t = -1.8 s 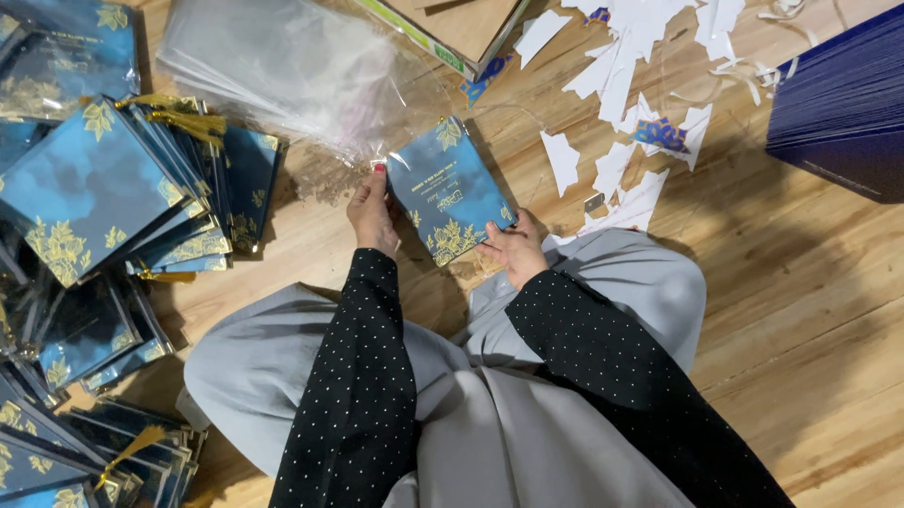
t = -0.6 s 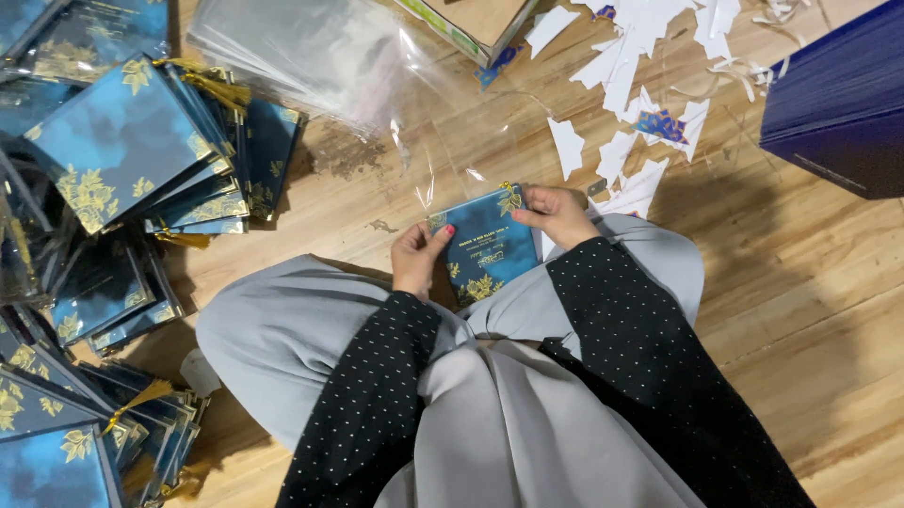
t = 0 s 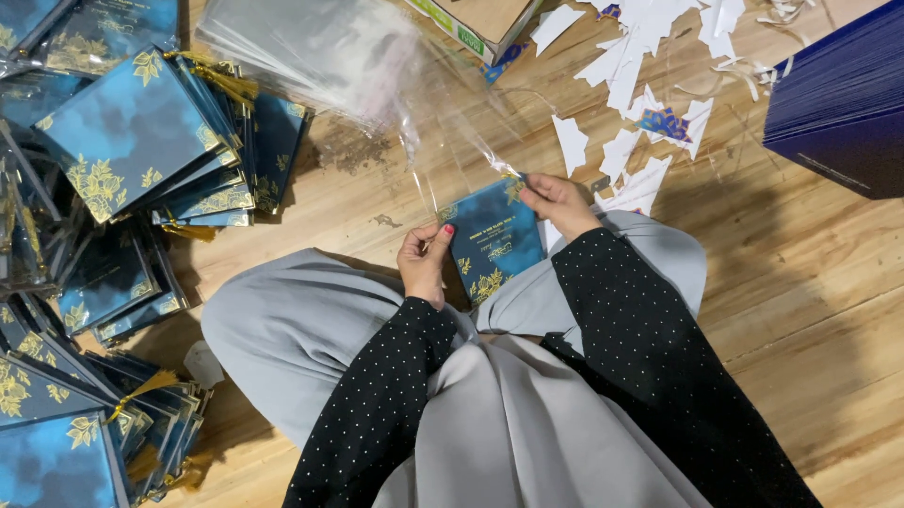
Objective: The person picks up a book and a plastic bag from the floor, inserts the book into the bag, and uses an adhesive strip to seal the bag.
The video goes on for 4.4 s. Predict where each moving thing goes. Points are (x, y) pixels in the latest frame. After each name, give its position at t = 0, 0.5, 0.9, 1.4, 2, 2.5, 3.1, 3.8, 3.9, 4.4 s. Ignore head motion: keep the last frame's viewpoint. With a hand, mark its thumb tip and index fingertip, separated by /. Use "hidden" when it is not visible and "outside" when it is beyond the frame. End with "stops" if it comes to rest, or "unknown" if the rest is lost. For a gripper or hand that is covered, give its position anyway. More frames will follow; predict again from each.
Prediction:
blue book with gold flowers: (493, 237) (496, 237) (492, 236) (501, 173) (490, 171) (486, 147) (489, 158) (486, 161) (490, 174) (492, 163)
clear plastic bag: (455, 144) (465, 145) (468, 152) (497, 140) (489, 155) (486, 142) (486, 149) (486, 154) (490, 166) (490, 154)
left hand: (449, 226)/(440, 228) (456, 233)/(447, 229) (454, 226)/(447, 223) (459, 194)/(453, 172) (455, 186)/(444, 157) (443, 172)/(432, 152) (436, 183)/(428, 179) (460, 197)/(433, 142) (463, 195)/(450, 160) (457, 186)/(451, 175)
right hand: (519, 195)/(516, 187) (518, 217)/(520, 211) (521, 228)/(519, 217) (525, 182)/(536, 163) (513, 178)/(525, 144) (535, 155)/(542, 147) (541, 159)/(544, 159) (524, 173)/(535, 164) (511, 180)/(527, 158) (521, 174)/(534, 177)

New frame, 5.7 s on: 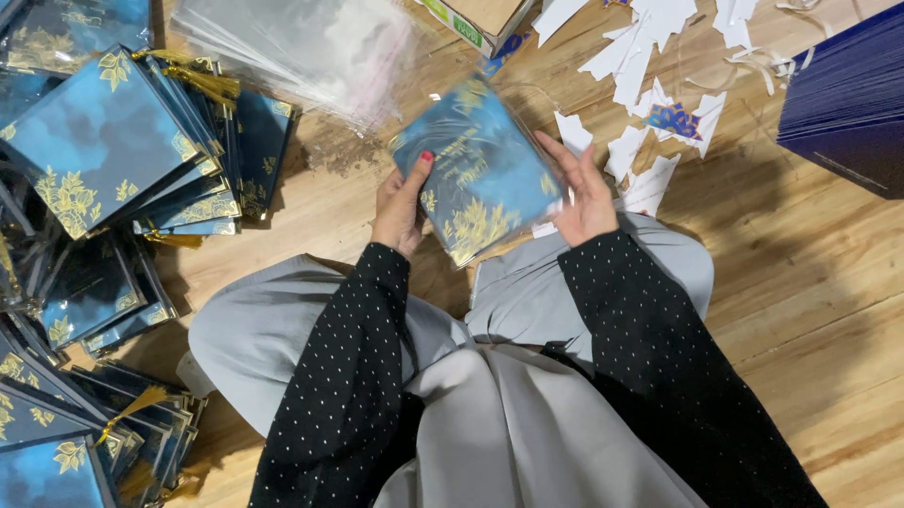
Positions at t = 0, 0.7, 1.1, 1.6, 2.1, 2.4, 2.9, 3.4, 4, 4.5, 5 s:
blue book with gold flowers: (476, 169) (488, 228) (482, 259) (475, 273) (481, 261) (487, 241) (480, 258) (477, 254) (476, 253) (476, 234) (471, 233)
clear plastic bag: (480, 176) (488, 234) (482, 265) (475, 273) (480, 255) (487, 234) (480, 247) (477, 244) (475, 241) (475, 226) (470, 220)
left hand: (427, 159)/(429, 167) (440, 197)/(425, 167) (440, 229)/(446, 241) (444, 263)/(442, 255) (451, 253)/(452, 251) (456, 258)/(443, 226) (446, 234)/(437, 214) (422, 206)/(411, 191) (419, 206)/(406, 199) (421, 209)/(413, 211) (410, 198)/(400, 195)
right hand: (589, 142)/(538, 131) (516, 234)/(528, 213) (522, 223)/(506, 227) (515, 233)/(510, 235) (537, 208)/(527, 209) (533, 187)/(525, 189) (515, 218)/(517, 212) (530, 187)/(527, 183) (540, 175)/(537, 182) (547, 181)/(542, 190) (559, 168)/(556, 173)

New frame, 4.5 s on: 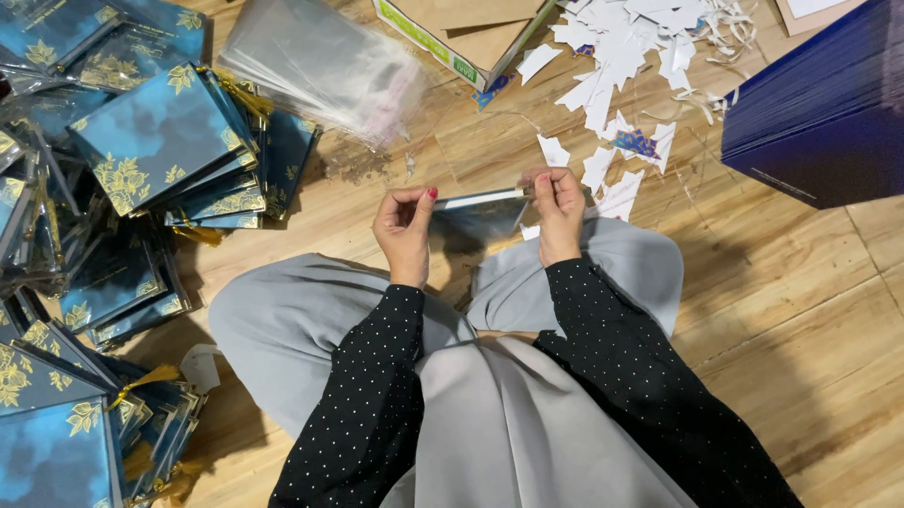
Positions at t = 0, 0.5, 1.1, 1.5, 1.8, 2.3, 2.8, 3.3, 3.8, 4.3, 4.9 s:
blue book with gold flowers: (480, 216) (476, 212) (483, 232) (487, 248) (482, 247) (480, 237) (470, 222) (470, 218) (472, 222) (470, 218) (471, 226)
clear plastic bag: (480, 209) (476, 201) (484, 209) (486, 228) (482, 226) (478, 218) (467, 210) (467, 204) (469, 207) (467, 203) (469, 211)
left hand: (434, 191)/(427, 193) (426, 180)/(417, 178) (447, 197)/(443, 189) (448, 203)/(441, 196) (431, 181)/(436, 183) (422, 161)/(427, 159) (422, 154)/(424, 151) (427, 159)/(427, 150) (426, 157)/(428, 154) (430, 155)/(431, 152) (426, 166)/(418, 164)
right hand: (542, 172)/(537, 180) (551, 157)/(549, 163) (539, 162)/(532, 168) (514, 187)/(513, 183) (514, 181)/(510, 186) (510, 178)/(510, 182) (426, 141)/(424, 138) (426, 131)/(424, 122) (423, 138)/(430, 140) (431, 138)/(436, 135) (762, 101)/(739, 94)

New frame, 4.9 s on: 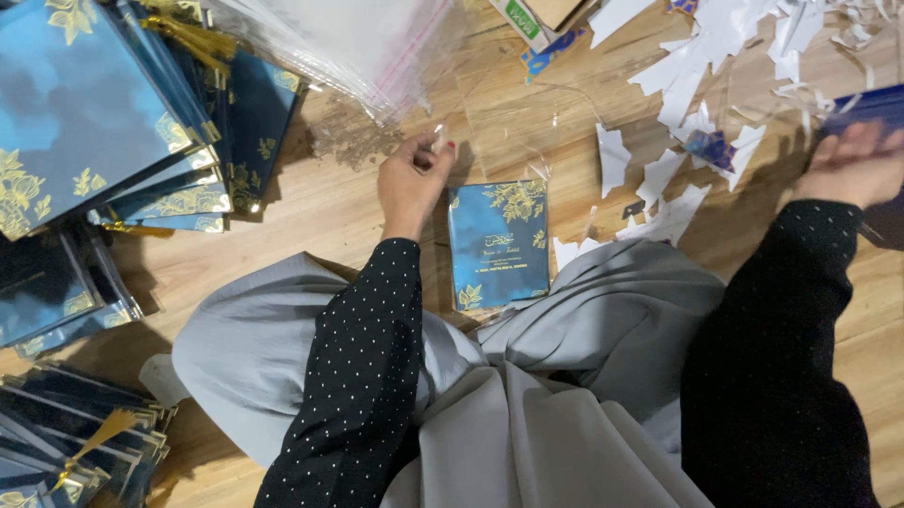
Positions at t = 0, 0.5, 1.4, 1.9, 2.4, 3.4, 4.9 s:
blue book with gold flowers: (499, 244) (528, 266) (529, 328) (521, 306) (511, 277) (518, 284) (504, 267)
clear plastic bag: (499, 223) (531, 243) (532, 305) (524, 294) (513, 262) (518, 284) (504, 267)
left hand: (450, 154)/(437, 143) (484, 190)/(487, 188) (486, 283)/(482, 264) (482, 249)/(480, 242) (476, 201)/(474, 198) (461, 272)/(460, 267) (426, 280)/(428, 271)
right hand: (900, 149)/(871, 125) (609, 189)/(598, 173) (607, 281)/(599, 271) (583, 248)/(577, 241) (572, 205)/(572, 208) (581, 259)/(585, 263) (583, 273)/(578, 274)

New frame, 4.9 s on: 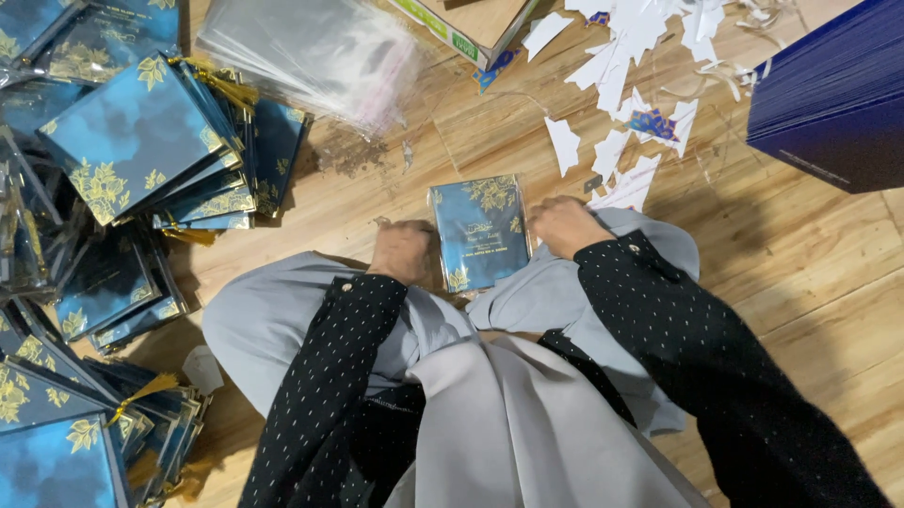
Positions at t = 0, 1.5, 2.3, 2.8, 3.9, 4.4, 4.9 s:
blue book with gold flowers: (480, 233) outside (28, 24) stops
clear plastic bag: (480, 233) outside (28, 24) stops
blue book with gold flowers: (129, 140) (129, 140) (141, 138) (165, 130) (475, 212) (523, 177) (545, 153)
left hand: (419, 253)/(421, 247) outside (192, 201)/(105, 129) (185, 193)/(169, 150) (477, 232)/(487, 203) (473, 203)/(467, 155) (405, 109)/(387, 90)
right hand: (548, 228)/(544, 230) (546, 203)/(538, 199) (527, 224)/(522, 215) (516, 223)/(512, 216) (548, 170)/(520, 180) (555, 173)/(560, 167) (583, 148)/(590, 155)

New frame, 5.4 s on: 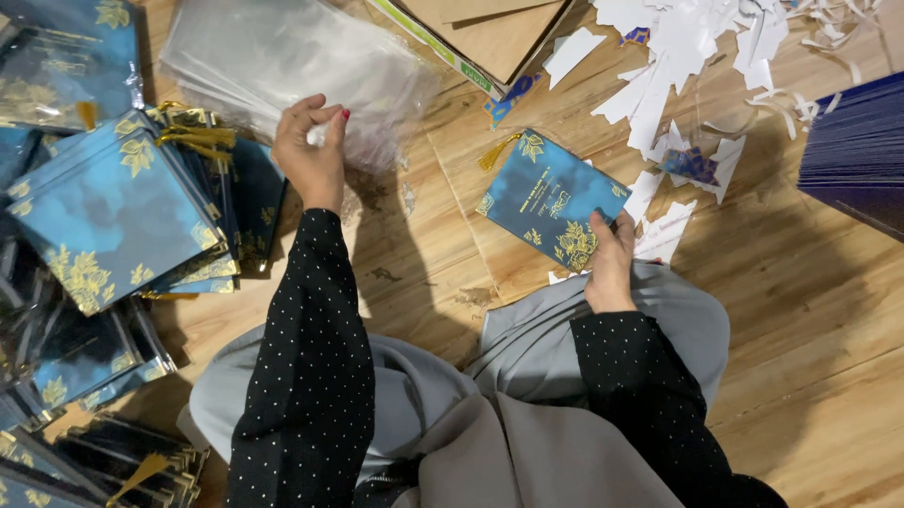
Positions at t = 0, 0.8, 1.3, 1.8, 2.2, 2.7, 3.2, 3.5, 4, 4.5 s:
blue book with gold flowers: (552, 200) (540, 223) stops
clear plastic bag: (332, 92) (460, 266) (483, 290) (484, 289) (502, 298) (500, 287) (405, 288) (391, 311) (396, 277) (419, 290)
stack of clear plastic bags: (292, 73) (292, 73) (292, 73) (272, 92) (258, 110) stops
left hand: (345, 111)/(340, 116) (468, 306)/(462, 307) (399, 274)/(372, 240) (403, 191)/(364, 151) (457, 278)/(449, 268) (425, 296)/(423, 287) (277, 283)/(277, 288) (274, 289)/(275, 285) (263, 308)/(266, 290) (402, 311)/(386, 296)
right hand: (588, 210)/(606, 203) (546, 265)/(498, 260) (533, 274)/(537, 275) (548, 250)/(547, 249) (576, 251)/(572, 247) (581, 288)/(583, 279) (546, 289)/(541, 297) (504, 316)/(503, 313) (536, 288)/(530, 270) (490, 297)/(498, 267)

